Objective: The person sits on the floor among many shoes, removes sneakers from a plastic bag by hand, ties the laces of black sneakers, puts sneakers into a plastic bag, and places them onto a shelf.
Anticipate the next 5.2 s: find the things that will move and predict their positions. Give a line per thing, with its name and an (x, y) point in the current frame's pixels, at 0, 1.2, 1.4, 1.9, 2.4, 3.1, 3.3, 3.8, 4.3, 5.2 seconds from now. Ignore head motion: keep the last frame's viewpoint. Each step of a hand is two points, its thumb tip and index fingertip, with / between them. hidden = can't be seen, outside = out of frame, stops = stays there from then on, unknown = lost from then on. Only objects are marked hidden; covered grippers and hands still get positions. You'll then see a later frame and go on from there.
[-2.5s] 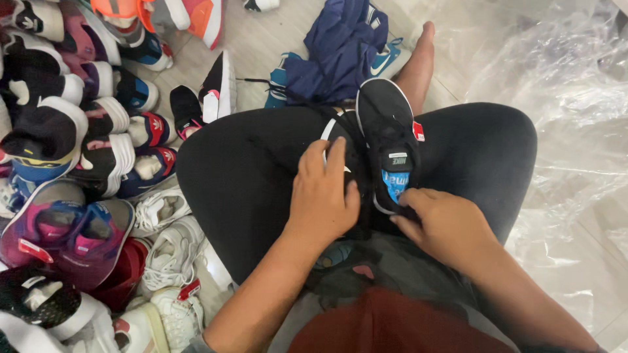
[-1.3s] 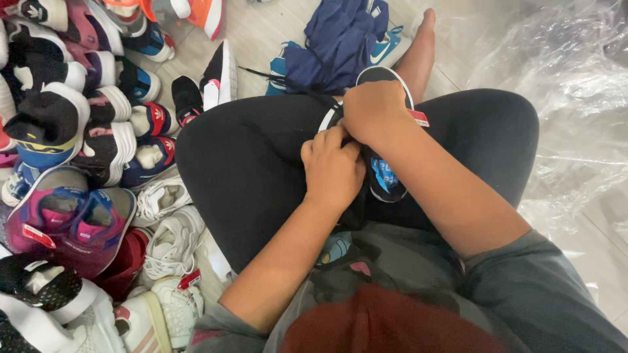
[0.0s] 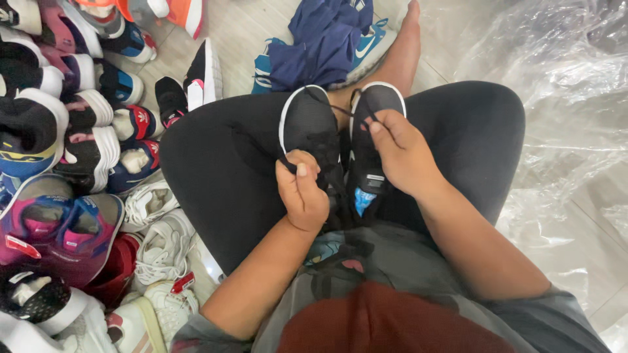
black Nike sneaker with red tag: (373, 157) (372, 155) (375, 141) (377, 114) (378, 116) (373, 150) (374, 151) (369, 138) stops
black Nike sneaker: (314, 147) (313, 150) (310, 127) (310, 139) (319, 141) (323, 153) (324, 154) (323, 148) (321, 153) (326, 124)
left hand: (301, 168)/(313, 178) (370, 111)/(367, 150) (358, 110)/(376, 139) (407, 199)/(403, 166) (394, 161)/(390, 169) (284, 191)/(298, 198) (273, 237)/(282, 221) (317, 176)/(315, 157) (303, 186)/(294, 196) (347, 149)/(327, 143)
right hand: (376, 131)/(368, 137) (388, 144)/(390, 151) (379, 223)/(387, 226) (384, 169)/(382, 178) (384, 147)/(400, 140) (497, 69)/(496, 57) (489, 87)/(533, 56) (364, 162)/(366, 157) (411, 143)/(411, 148) (353, 169)/(364, 137)

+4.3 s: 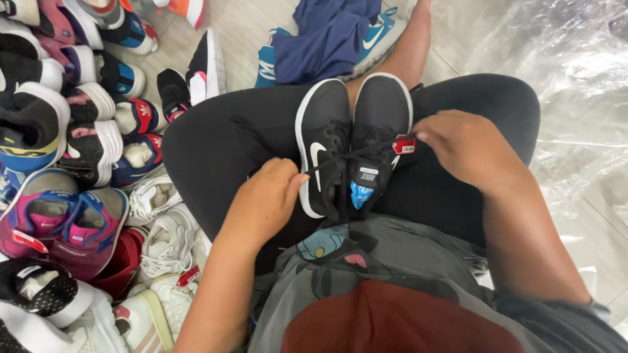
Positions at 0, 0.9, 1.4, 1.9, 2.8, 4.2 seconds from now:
black Nike sneaker with red tag: (377, 139) (374, 136) (378, 115) (384, 114) (372, 141) (379, 121)
black Nike sneaker: (324, 147) (329, 116) (327, 112) (325, 118) (325, 141) (317, 122)
left hand: (304, 181)/(295, 190) (350, 142)/(330, 136) (341, 127)/(342, 127) (367, 174)/(361, 168) (329, 202)/(320, 189) (322, 178)/(295, 131)
right hand: (417, 136)/(416, 141) (356, 163)/(368, 130) (347, 161)/(348, 151) (364, 153)/(348, 116) (388, 100)/(401, 84) (393, 164)/(402, 141)

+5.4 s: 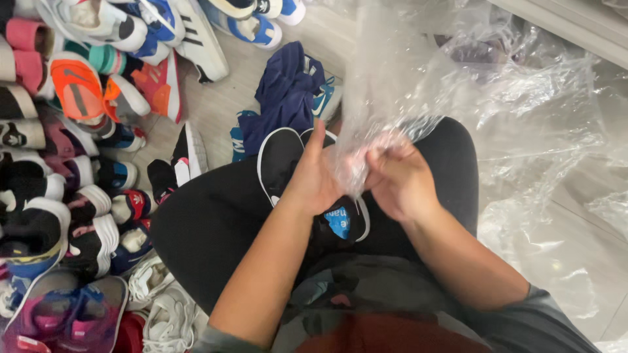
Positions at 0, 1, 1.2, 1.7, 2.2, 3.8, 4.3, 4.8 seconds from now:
black Nike sneaker with red tag: (341, 208) (341, 208) (328, 168) (324, 165) (319, 43) (341, 51) stops
black Nike sneaker: (285, 172) (285, 172) (285, 172) (282, 191) (337, 39) (310, 56) stops
clear plastic bag: (388, 93) (216, 161) (172, 201) (201, 193) (198, 191) (219, 227) (179, 197) (201, 230)
navy blue cloth: (280, 98) (280, 98) (280, 98) (280, 98) (280, 98) (294, 132) (228, 202) (298, 129)
left hand: (321, 128)/(364, 144) (243, 222)/(247, 213) (174, 248)/(189, 243) (203, 279)/(208, 269) (218, 253)/(172, 246) (266, 278)/(187, 253) (259, 268)/(198, 250) (267, 285)/(185, 248)
right hand: (372, 154)/(374, 154) (295, 182)/(302, 163) (304, 236)/(311, 200) (319, 226)/(316, 208) (308, 96)/(296, 74) (280, 120)/(278, 113) (194, 287)/(175, 257) (234, 159)/(253, 142)

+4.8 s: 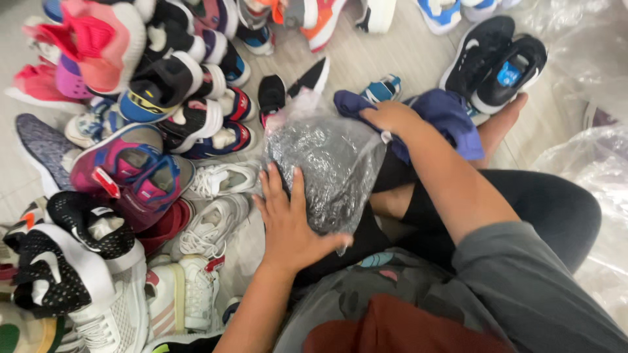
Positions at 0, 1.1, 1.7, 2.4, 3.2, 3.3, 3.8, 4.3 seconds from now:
black Nike sneaker with red tag: (510, 74) (510, 74) (510, 74) (510, 74) (510, 74) (510, 74) (520, 60) (580, 56)
black Nike sneaker: (476, 57) (476, 57) (476, 57) (476, 57) (476, 57) (476, 57) (481, 46) (538, 49)
clear plastic bag: (319, 167) (360, 170) (329, 162) (315, 129) (334, 172) (333, 168) (324, 135) (358, 145)
navy blue cloth: (427, 120) (592, 161) (424, 129) (373, 165) (414, 70) (419, 58) (451, 86) (451, 86)
left hand: (351, 248)/(299, 175) (308, 217)/(239, 184) (323, 185)/(296, 154) (312, 204)/(294, 186) (325, 229)/(289, 187) (323, 237)/(311, 196) (343, 195)/(313, 154) (346, 202)/(353, 190)
right hand: (358, 114)/(374, 107) (577, 147)/(575, 146) (372, 120)/(385, 112) (304, 211)/(295, 178) unknown

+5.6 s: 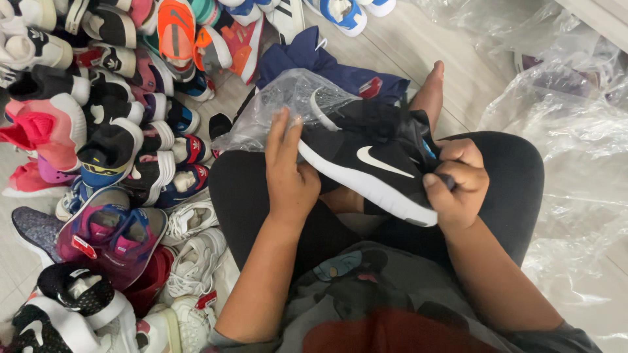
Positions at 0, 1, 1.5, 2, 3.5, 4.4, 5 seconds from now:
black Nike sneaker with red tag: (378, 123) (348, 195) (327, 207) (330, 218) (358, 235) (350, 212) (348, 204)
black Nike sneaker: (368, 169) (312, 224) (274, 225) (268, 234) (310, 253) (310, 221) (305, 227)
clear plastic bag: (289, 113) (278, 136) (268, 139) (265, 145) (332, 161) (335, 139) (308, 151)
left hand: (300, 159)/(301, 124) (267, 219)/(266, 216) (230, 217)/(235, 214) (225, 223)/(231, 226) (274, 260)/(277, 261) (291, 202)/(297, 200) (275, 237)/(282, 240)
right hand: (424, 181)/(436, 190) (373, 163)/(358, 164) (340, 189)/(341, 185) (346, 180)/(346, 170) (397, 262)/(399, 268) (337, 188)/(336, 189) (371, 265)/(354, 242)

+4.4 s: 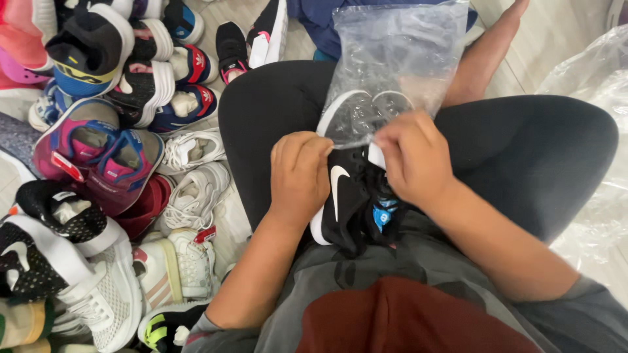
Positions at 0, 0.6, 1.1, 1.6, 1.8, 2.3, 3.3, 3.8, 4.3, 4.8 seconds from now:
black Nike sneaker with red tag: (389, 172) (382, 160) (368, 167) (380, 191) (387, 197) (450, 108) (444, 63) (486, 122) (458, 122) (429, 135)
black Nike sneaker: (341, 176) (331, 180) (314, 187) (332, 200) (339, 201) (385, 100) (396, 60) (433, 138) (414, 141) (378, 146)
clear plastic bag: (392, 78) (348, 89) (318, 114) (368, 122) (393, 133) (417, 64) (427, 48) (469, 133) (445, 125) (407, 137)
left hand: (323, 151)/(331, 150) (297, 188)/(305, 192) (304, 235)/(303, 235) (309, 230)/(311, 230) (314, 235)/(317, 237) (374, 137)/(362, 154) (402, 133)/(398, 136) (429, 231)/(432, 224) (406, 72)/(389, 73) (366, 160)/(357, 128)
right hand: (379, 142)/(379, 142) (400, 233)/(378, 202) (399, 186)/(399, 168) (397, 227)/(401, 226) (400, 256)/(405, 259) (499, 147)/(495, 151) (449, 123)/(454, 138) (547, 210)/(559, 209) (467, 81)/(480, 74) (459, 129)/(434, 119)

